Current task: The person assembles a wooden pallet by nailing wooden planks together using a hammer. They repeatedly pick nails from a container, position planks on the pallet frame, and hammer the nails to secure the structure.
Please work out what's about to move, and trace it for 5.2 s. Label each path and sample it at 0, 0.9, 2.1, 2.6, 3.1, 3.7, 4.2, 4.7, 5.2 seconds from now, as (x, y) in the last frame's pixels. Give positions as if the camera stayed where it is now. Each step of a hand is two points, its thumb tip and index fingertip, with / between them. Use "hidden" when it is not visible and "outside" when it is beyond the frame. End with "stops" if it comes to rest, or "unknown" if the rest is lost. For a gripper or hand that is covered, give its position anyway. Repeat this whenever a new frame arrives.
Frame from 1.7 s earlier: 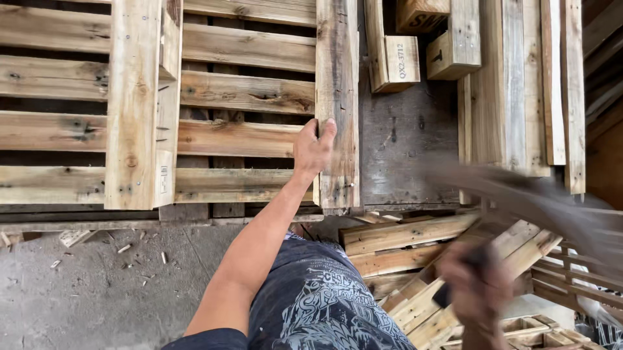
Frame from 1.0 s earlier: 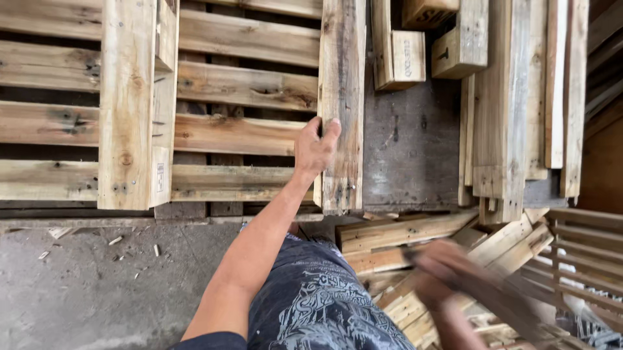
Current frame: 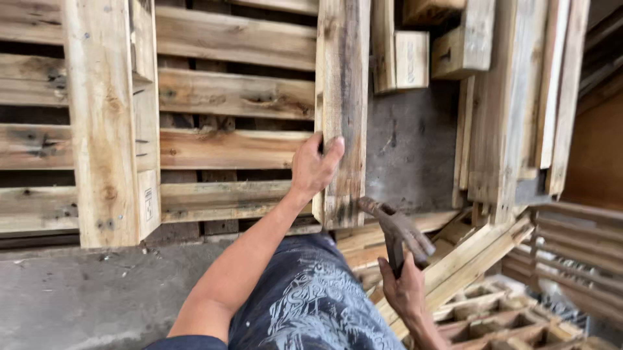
claw hammer: (394, 243) (366, 189) (353, 104) (328, 116) (315, 127) (397, 65) outside outside outside
left hand: (345, 141)/(334, 148) (261, 24)/(267, 27) outside outside outside outside outside outside outside
right hand: (385, 255)/(395, 255) (353, 212)/(362, 202) (325, 128)/(339, 129) (305, 140)/(316, 139) (308, 149)/(304, 148) (384, 91)/(376, 105) outside outside outside

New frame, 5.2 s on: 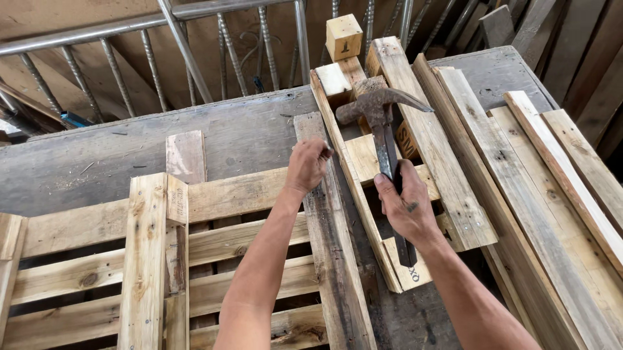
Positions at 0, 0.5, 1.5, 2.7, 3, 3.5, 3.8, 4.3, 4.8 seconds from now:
claw hammer: (385, 151) (379, 157) (389, 165) (375, 160) (477, 140) (505, 142) (374, 159) (389, 158) (369, 161)
left hand: (328, 150)/(322, 154) (323, 144)/(317, 152) (300, 148)/(298, 139) (309, 134)/(310, 139) (307, 139)/(310, 143) (304, 134)/(310, 139) (304, 136)/(311, 140) (304, 135)/(312, 137) (303, 131)/(309, 135)
right hand: (378, 176)/(385, 180) (375, 182)/(381, 184) (383, 192)/(389, 195) (375, 189)/(384, 191) (517, 127)/(497, 109) (494, 120)/(469, 123) (379, 189)/(386, 193) (390, 188)/(397, 189) (372, 192)/(381, 191)

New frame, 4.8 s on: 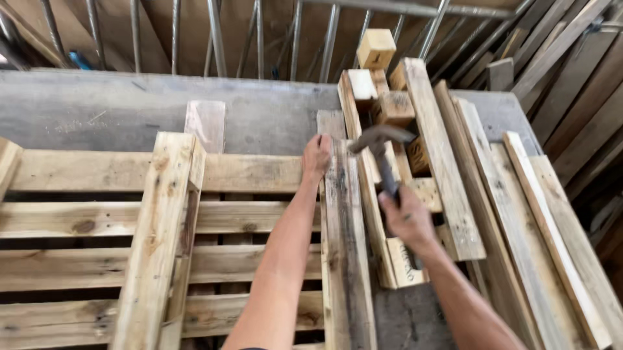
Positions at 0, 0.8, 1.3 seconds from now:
claw hammer: (386, 170) (445, 166) (375, 168)
right hand: (384, 199)/(390, 200) (426, 164)/(417, 172) (379, 179)/(395, 179)

